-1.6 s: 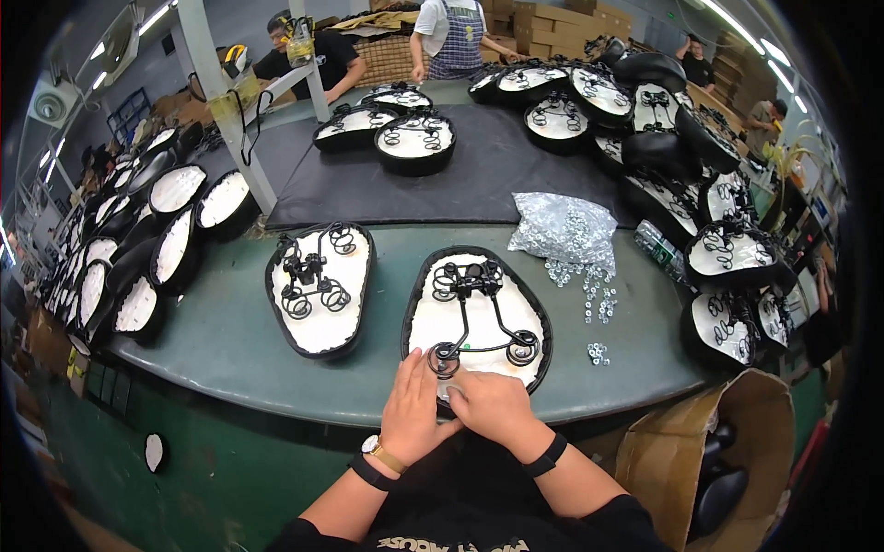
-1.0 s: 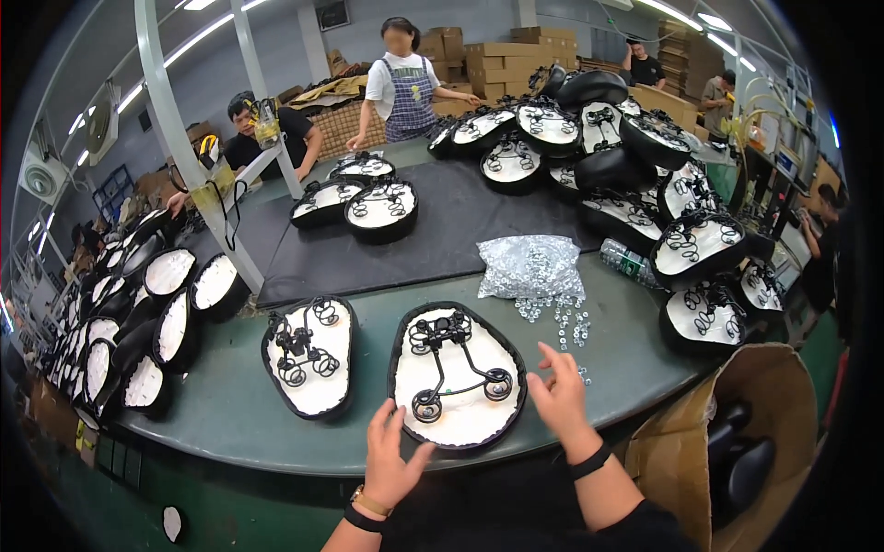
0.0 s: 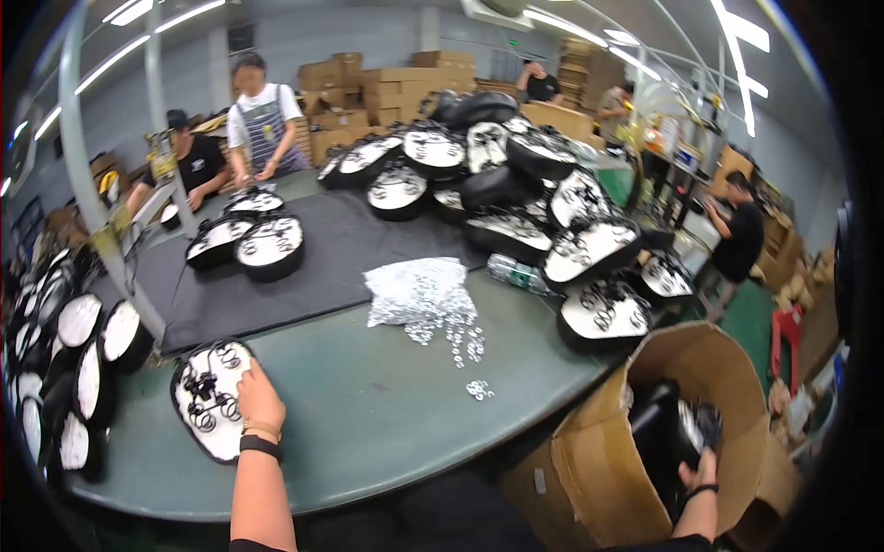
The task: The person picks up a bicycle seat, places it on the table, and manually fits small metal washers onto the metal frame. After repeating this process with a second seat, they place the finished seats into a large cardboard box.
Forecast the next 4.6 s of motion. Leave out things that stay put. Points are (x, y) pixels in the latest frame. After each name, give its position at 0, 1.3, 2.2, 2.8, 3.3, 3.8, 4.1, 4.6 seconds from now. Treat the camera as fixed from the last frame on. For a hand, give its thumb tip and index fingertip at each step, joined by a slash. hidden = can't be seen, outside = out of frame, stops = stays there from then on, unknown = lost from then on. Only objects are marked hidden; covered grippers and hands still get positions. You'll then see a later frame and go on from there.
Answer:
black bicycle seat with white underside and springs: (217, 399) (340, 434) (359, 426) stops
small metal washer: hidden (488, 398) (369, 506) (332, 482) hidden hidden hidden hidden
left hand: (263, 397)/(248, 360) (307, 473)/(281, 430) (365, 520)/(358, 509) (333, 486)/(327, 481) (340, 472)/(339, 463) (343, 471)/(341, 462) (347, 476)/(341, 467) (347, 479)/(339, 469)
right hand: (704, 447)/(699, 448) (493, 401)/(492, 396) (371, 509)/(370, 502) (376, 480)/(365, 473) (372, 474)/(357, 471) (369, 474)/(357, 470) (370, 479)/(360, 473) (366, 480)/(371, 480)

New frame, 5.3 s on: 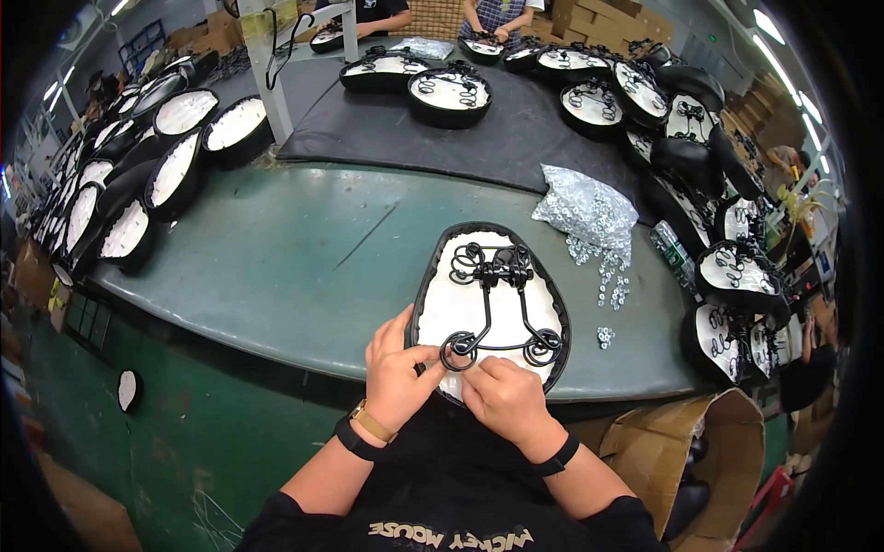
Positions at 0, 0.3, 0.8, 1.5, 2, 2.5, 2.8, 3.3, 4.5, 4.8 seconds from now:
left hand: (444, 364)/(441, 355) (442, 373)/(443, 354) (467, 422)/(445, 364) (465, 417)/(453, 352) (462, 418)/(448, 347) (457, 413)/(444, 354) (449, 409)/(431, 351) (456, 407)/(431, 348) (473, 406)/(476, 391) (484, 407)/(486, 373)
right hand: (466, 380)/(471, 380) (469, 378)/(471, 378) (465, 382)/(459, 366) (463, 382)/(466, 373) (460, 386)/(459, 371) (458, 388)/(462, 379) (445, 388)/(446, 373) (494, 299)/(524, 250) (570, 369)/(573, 368) (573, 370)/(575, 364)

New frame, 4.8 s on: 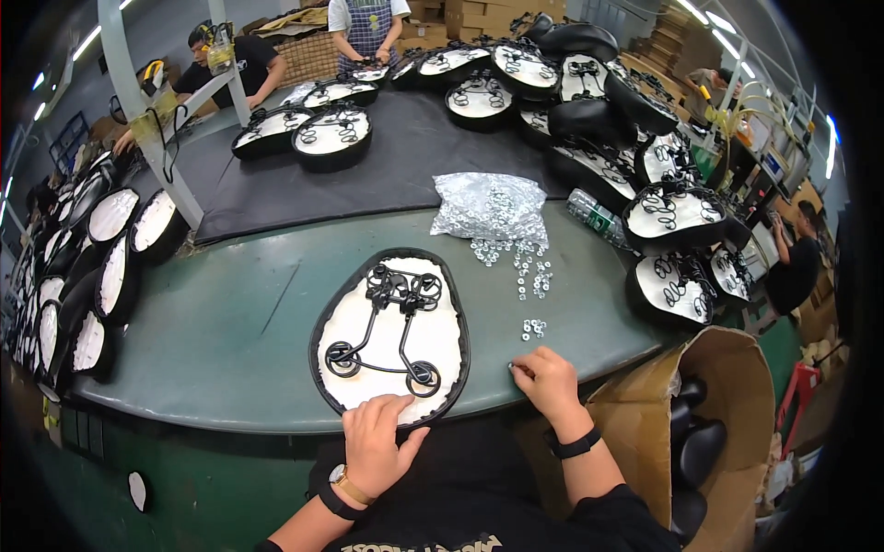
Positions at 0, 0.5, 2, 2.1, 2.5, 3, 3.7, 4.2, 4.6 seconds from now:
black bicycle seat with white underside and springs: (391, 338) (389, 339) (395, 328) (393, 329) (388, 329) (387, 329) (389, 334) (377, 329) (364, 316)
small metal washer: (510, 364) (431, 433) hidden hidden hidden hidden hidden hidden hidden
left hand: (422, 432)/(410, 401) (419, 444)/(420, 432) (420, 378)/(409, 371) (417, 382)/(404, 376) (407, 379)/(391, 374) (413, 379)/(391, 373) (453, 437)/(422, 383) (408, 414)/(399, 377) (377, 404)/(370, 369)
right hand: (512, 370)/(513, 363) (433, 437)/(435, 429) (445, 410)/(446, 373) (441, 412)/(441, 375) (428, 415)/(434, 380) (422, 417)/(424, 385) (436, 418)/(431, 384) (420, 409)/(429, 381) (390, 400)/(390, 366)

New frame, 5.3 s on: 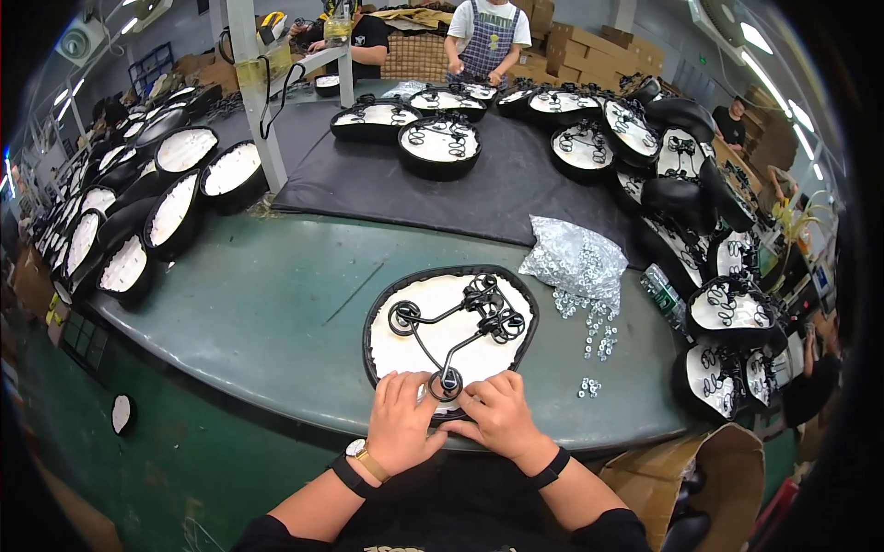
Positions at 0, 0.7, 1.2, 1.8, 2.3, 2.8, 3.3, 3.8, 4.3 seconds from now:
black bicycle seat with white underside and springs: (450, 337) (449, 337) (447, 337) (450, 337) (450, 337) (445, 318) stops
left hand: (442, 427)/(444, 387) (444, 423)/(440, 380) (447, 423)/(442, 377) (447, 423)/(447, 384) (444, 422)/(445, 381) (424, 398)/(430, 365) (430, 401)/(429, 358) (427, 400)/(427, 359) (429, 398)/(421, 351)
right hand: (448, 426)/(458, 397) (475, 383)/(475, 379) (467, 390)/(470, 385) (466, 386)/(467, 382) (466, 388)/(466, 381) (445, 401)/(447, 371) (438, 402)/(442, 375) (428, 402)/(446, 371) (437, 407)/(444, 375)

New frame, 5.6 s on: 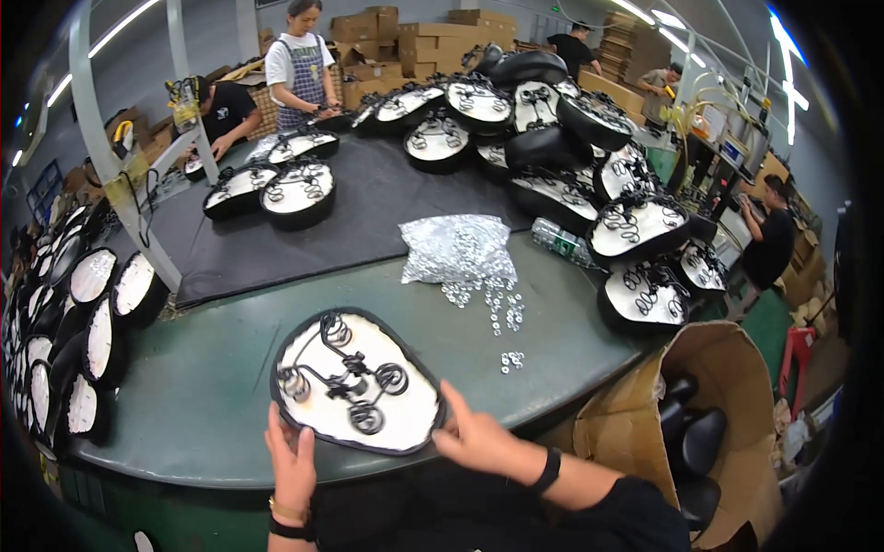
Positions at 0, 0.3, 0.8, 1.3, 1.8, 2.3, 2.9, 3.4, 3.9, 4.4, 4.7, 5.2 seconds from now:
black bicycle seat with white underside and springs: (354, 382) (354, 384) (367, 393) (386, 389) (387, 386) (387, 386) (388, 390) (383, 393) stops
small metal washer: hidden (506, 370) (493, 405) (480, 401) (408, 466) (392, 459) hidden hidden hidden (410, 461) (405, 464) (397, 469)
left hand: (308, 431)/(278, 401) (306, 415)/(277, 382) (332, 430)/(289, 390) (393, 459)/(332, 422) (398, 479)/(393, 465) (381, 466)/(377, 460) (371, 428)/(370, 420) (379, 423)/(384, 415) (372, 427)/(382, 415) (373, 432)/(372, 425) (365, 434)/(364, 430) (392, 480)/(385, 471)
right hand: (438, 435)/(446, 378) (502, 389)/(505, 384) (496, 401)/(498, 400) (481, 409)/(481, 401) (409, 466)/(408, 462) (405, 461)/(404, 455) (410, 434)/(412, 435) (417, 438)/(415, 440) (412, 444)/(407, 437) (418, 449)/(413, 443) (414, 466)/(408, 462) (396, 465)/(398, 476)

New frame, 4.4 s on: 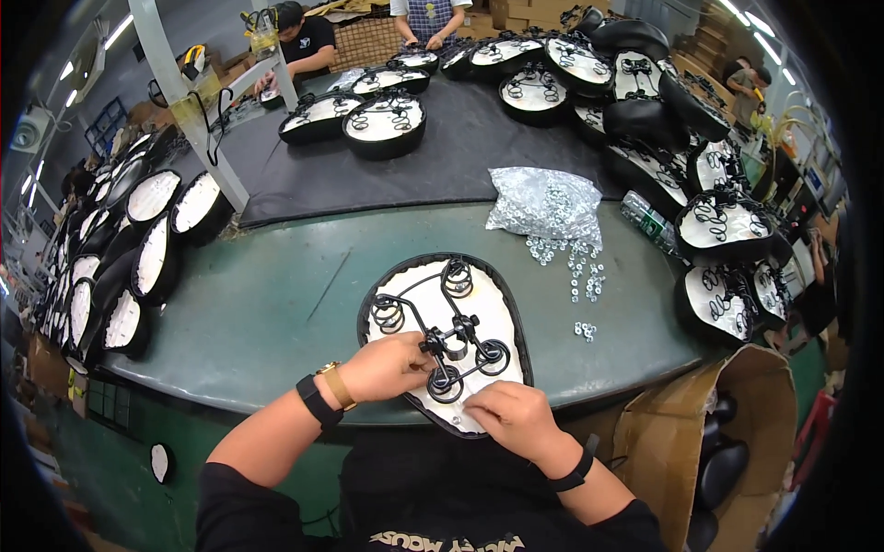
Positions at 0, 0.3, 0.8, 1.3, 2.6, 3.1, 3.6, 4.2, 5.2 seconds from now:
left hand: (425, 380)/(425, 372) (417, 381)/(416, 377) (435, 436)/(431, 426) (444, 436)/(445, 426) (430, 420)/(432, 393) (426, 420)/(438, 388) (429, 422)/(435, 388) (463, 440)/(442, 386) (434, 434)/(402, 388)
right hand: (468, 407)/(465, 400) (459, 424)/(454, 419) (444, 420)/(442, 432) (455, 430)/(450, 427) (432, 382)/(447, 382) (456, 401)/(452, 376) (438, 420)/(452, 395) (453, 416)/(456, 398) (507, 367)/(515, 341)

